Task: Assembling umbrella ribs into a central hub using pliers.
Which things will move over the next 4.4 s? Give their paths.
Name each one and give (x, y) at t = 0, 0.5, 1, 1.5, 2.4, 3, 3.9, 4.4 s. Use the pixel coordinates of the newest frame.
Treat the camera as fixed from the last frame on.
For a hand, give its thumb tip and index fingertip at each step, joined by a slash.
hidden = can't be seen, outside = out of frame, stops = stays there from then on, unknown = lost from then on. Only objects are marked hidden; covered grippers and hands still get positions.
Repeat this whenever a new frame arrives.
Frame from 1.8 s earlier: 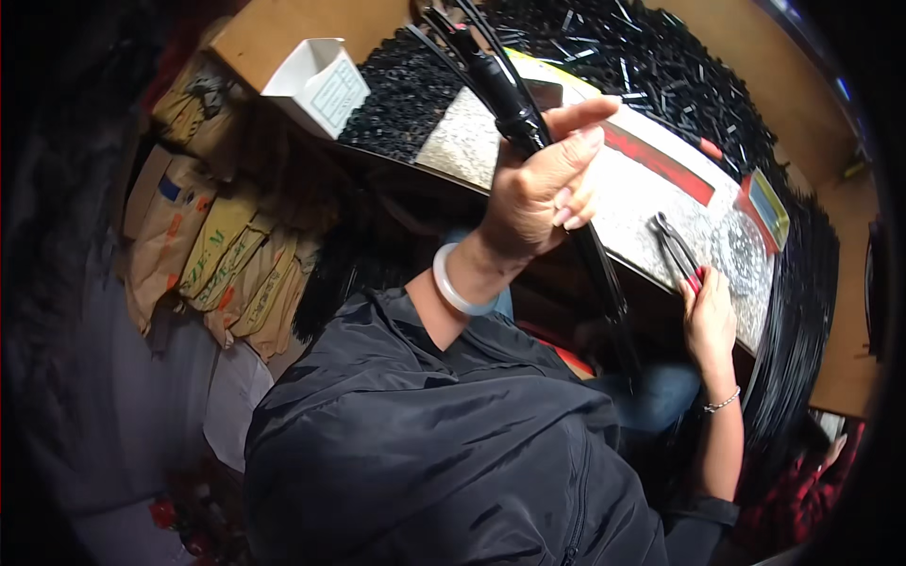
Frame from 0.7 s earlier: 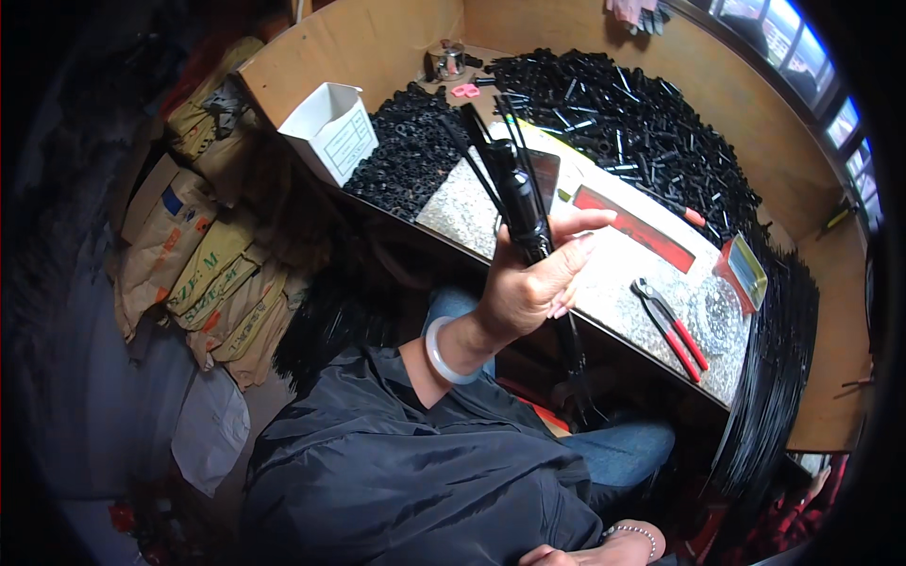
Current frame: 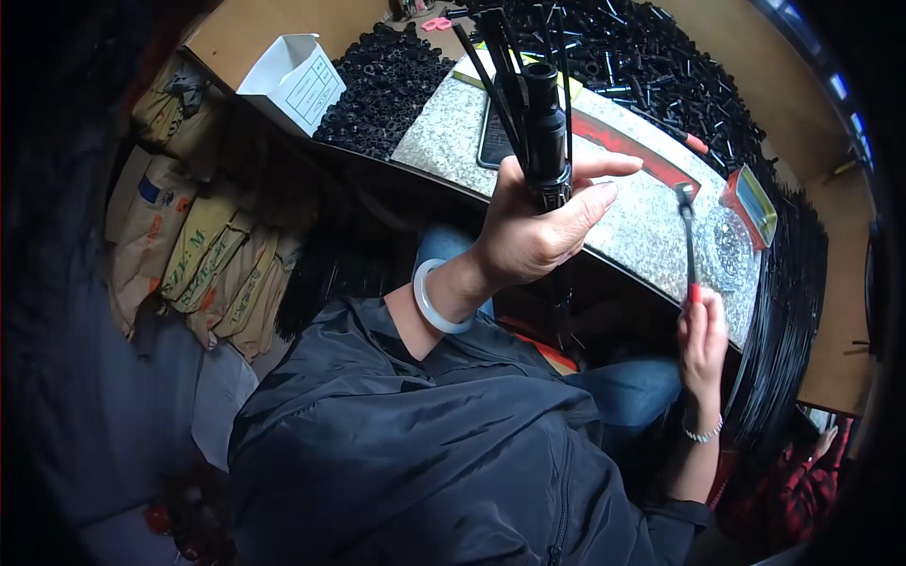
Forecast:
black umbrella frame with hub and ribs: (549, 184) (568, 192) (509, 168) (449, 153) hidden hidden hidden hidden
red-handled pliers: (691, 255) (653, 289) (662, 258) (669, 249) stops
bundle of short black ribs: hidden hidden hidden hidden (675, 324) (680, 281) (722, 295) (718, 310)
thin metal wire: hidden hidden hidden hidden hidden hidden (770, 214) (791, 240)
left hand: (605, 190)/(627, 162) (621, 230)/(646, 204) (557, 192)/(589, 172) (493, 124)/(514, 99) (390, 144)/(386, 136) (364, 114)/(364, 112) (727, 301)/(750, 289) (739, 295)/(763, 287)
right hand: (694, 303)/(685, 310) (695, 359)/(685, 380) (702, 318)/(693, 348) (590, 401)/(602, 381) (635, 319)/(638, 318) (628, 296)/(626, 298) (789, 353)/(740, 215) (792, 318)/(780, 272)

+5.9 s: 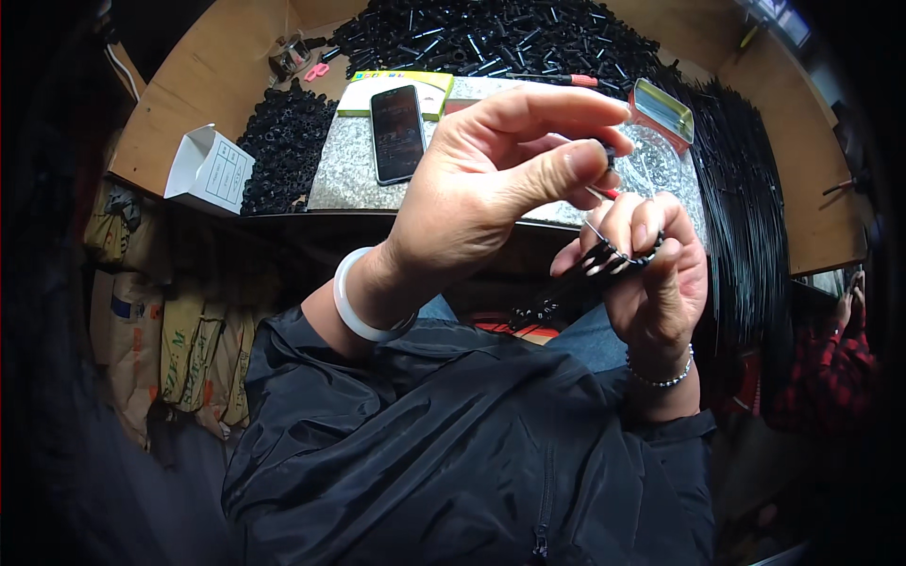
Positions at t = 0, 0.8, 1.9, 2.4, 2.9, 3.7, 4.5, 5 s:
bundle of short black ribs: (587, 272) (593, 252) (582, 246) (579, 252) (573, 258) (570, 261) (571, 239) (563, 259)
black plastic hub: (606, 156) (622, 177) (610, 166) (604, 181) (606, 202) (613, 205) (600, 156) (593, 165)
thin metal wire: (597, 233) (620, 230) (596, 204) hidden hidden hidden hidden hidden
left hand: (578, 148)/(608, 103) (582, 160)/(628, 145) (580, 155)/(614, 134) (595, 225)/(615, 158) (582, 226)/(611, 186) (580, 226)/(605, 191) (580, 180)/(570, 75) (579, 195)/(600, 148)
right hand: (678, 252)/(633, 247) (611, 270)/(611, 239) (592, 245)/(582, 203) (593, 239)/(585, 212) (598, 242)/(586, 225) (604, 234)/(585, 214) (583, 208)/(588, 209) (583, 224)/(589, 215)

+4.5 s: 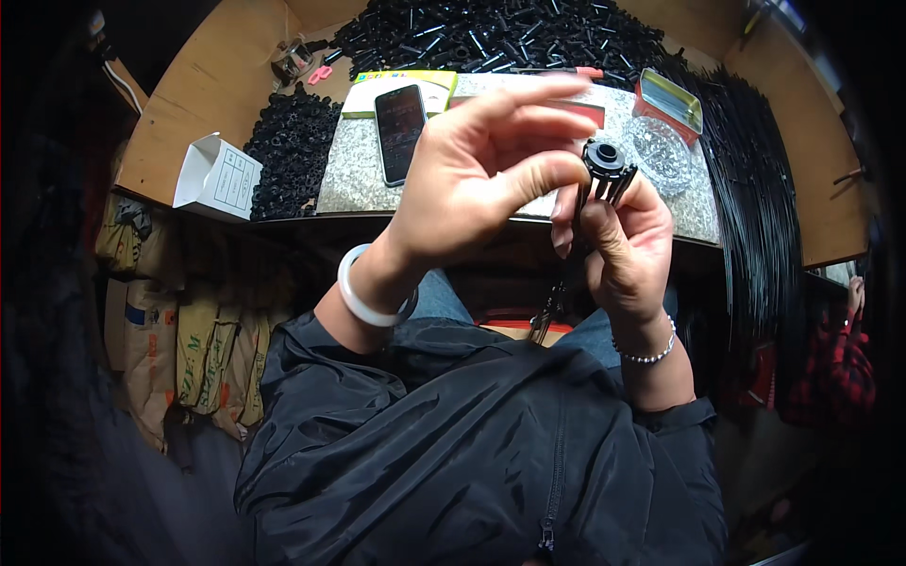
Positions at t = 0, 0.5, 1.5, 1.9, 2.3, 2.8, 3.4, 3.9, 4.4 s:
bundle of short black ribs: (578, 241) (570, 262) (561, 268) (557, 272) (565, 203) (535, 232) (536, 226) (534, 222) (480, 205)
black plastic hub: (604, 154) (598, 164) (583, 193) (581, 184) (576, 178) (540, 199) (547, 203) (544, 201) (483, 184)
thin metal wire: hidden hidden (629, 205) (627, 201) (611, 200) (591, 200) (580, 209) (573, 216) (525, 197)
left hand: (584, 181)/(570, 71) (584, 195)/(604, 146) (584, 226)/(622, 167) (584, 211)/(614, 142) (573, 191)/(604, 94) (607, 207)/(617, 217) (590, 202)/(588, 153) (562, 182)/(581, 155) (519, 170)/(541, 152)
right hand: (589, 209)/(594, 208) (589, 224)/(596, 215) (596, 243)/(538, 274) (582, 248)/(531, 240) (550, 243)/(542, 215) (543, 248)/(531, 224) (563, 225)/(570, 205) (584, 220)/(599, 226) (605, 202)/(618, 191)

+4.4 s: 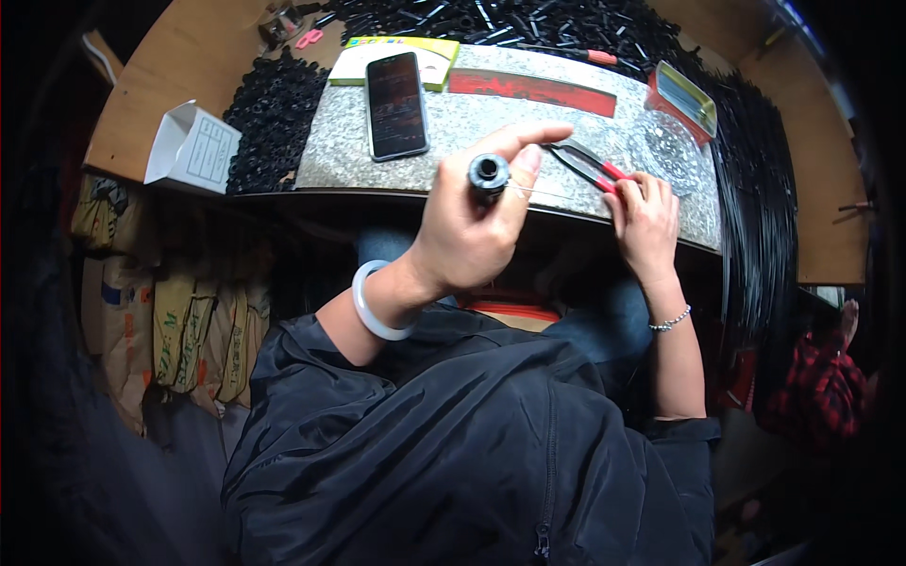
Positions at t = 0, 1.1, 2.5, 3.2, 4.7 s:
red-handled pliers: (589, 166) (615, 221) (604, 259) (660, 163) (617, 287)
bundle of short black ribs: (483, 195) (500, 166) (522, 214) (491, 200) (547, 218)
black plastic hub: (488, 171) (505, 141) (530, 193) (498, 178) (556, 199)
left hand: (532, 160)/(558, 142) (535, 133)/(561, 124) (566, 177)/(595, 169) (545, 164)/(573, 146) (605, 188)/(621, 184)
right hand: (609, 197)/(624, 186) (648, 289)/(678, 282) (629, 317)/(606, 247) (663, 198)/(668, 200) (616, 198)/(636, 180)

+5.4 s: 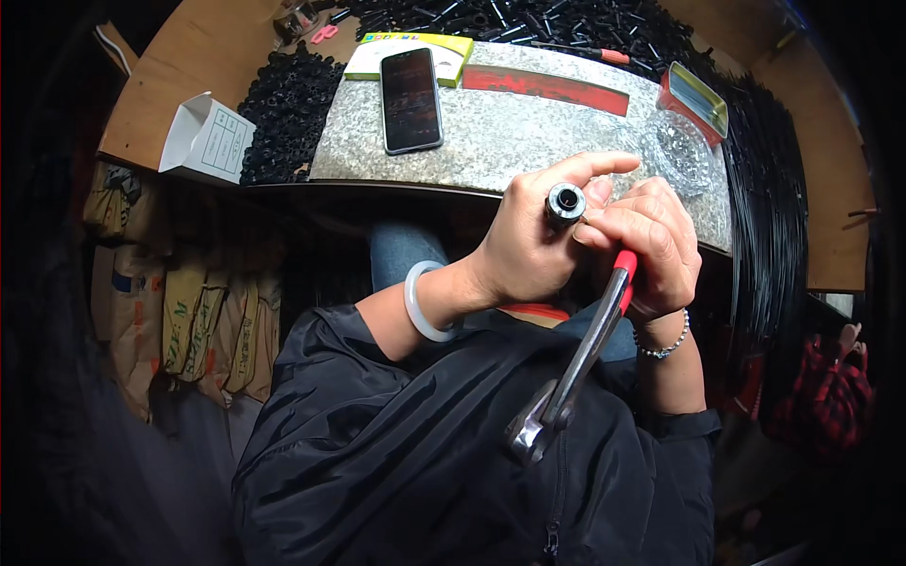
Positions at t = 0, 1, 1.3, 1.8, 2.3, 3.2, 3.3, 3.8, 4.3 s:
red-handled pliers: (583, 354) (596, 364) (656, 112) (640, 250) (649, 249) (658, 212) (653, 187) (634, 182) (629, 178)
bundle of short black ribs: (558, 222) (553, 227) (525, 203) (528, 193) (533, 200) (540, 159) (506, 131) (520, 163) (501, 162)
black plastic hub: (566, 201) (561, 207) (531, 174) (538, 167) (541, 174) (551, 127) (512, 90) (532, 107) (518, 125)
left hand: (625, 224)/(626, 161) (629, 247)/(623, 155) (591, 171)/(608, 140) (583, 154)/(615, 165) (579, 154)/(607, 161) (585, 122)/(613, 126) (580, 117)/(614, 107) (598, 177)/(612, 131) (514, 190)/(487, 135)
right hand: (569, 238)/(595, 208) (557, 236)/(588, 203) (601, 201)/(601, 150) (634, 311)/(630, 291) (660, 305)/(659, 310) (667, 271)/(676, 266) (668, 249)/(660, 233) (638, 204)/(649, 174) (643, 196)/(656, 169)

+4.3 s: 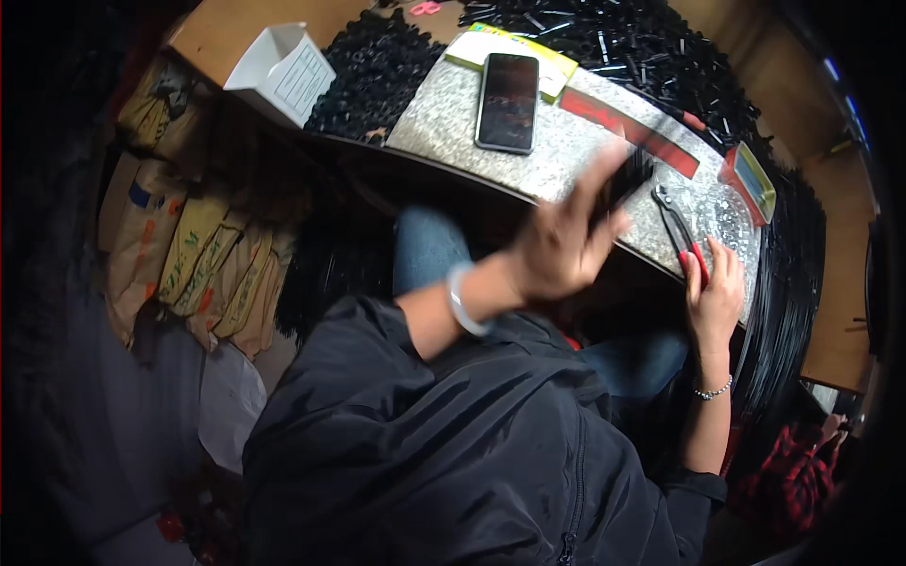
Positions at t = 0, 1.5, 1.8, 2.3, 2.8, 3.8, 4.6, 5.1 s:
bundle of long black ribs: hidden hidden hidden hidden (812, 325) (868, 322) (742, 136) (740, 145)
left hand: (612, 219)/(609, 163) (509, 265)/(506, 265) (517, 264)/(513, 263) (514, 265)/(511, 264) (515, 265)/(512, 264) (657, 330)/(690, 301) (747, 147)/(755, 123) (730, 166)/(753, 165)
right hand: (695, 256)/(713, 236) (790, 318)/(797, 316) (797, 313)/(800, 314) (797, 320)/(804, 323) (816, 326)/(816, 332) (846, 369)/(840, 352) (757, 332)/(750, 269) (748, 225)/(754, 215)

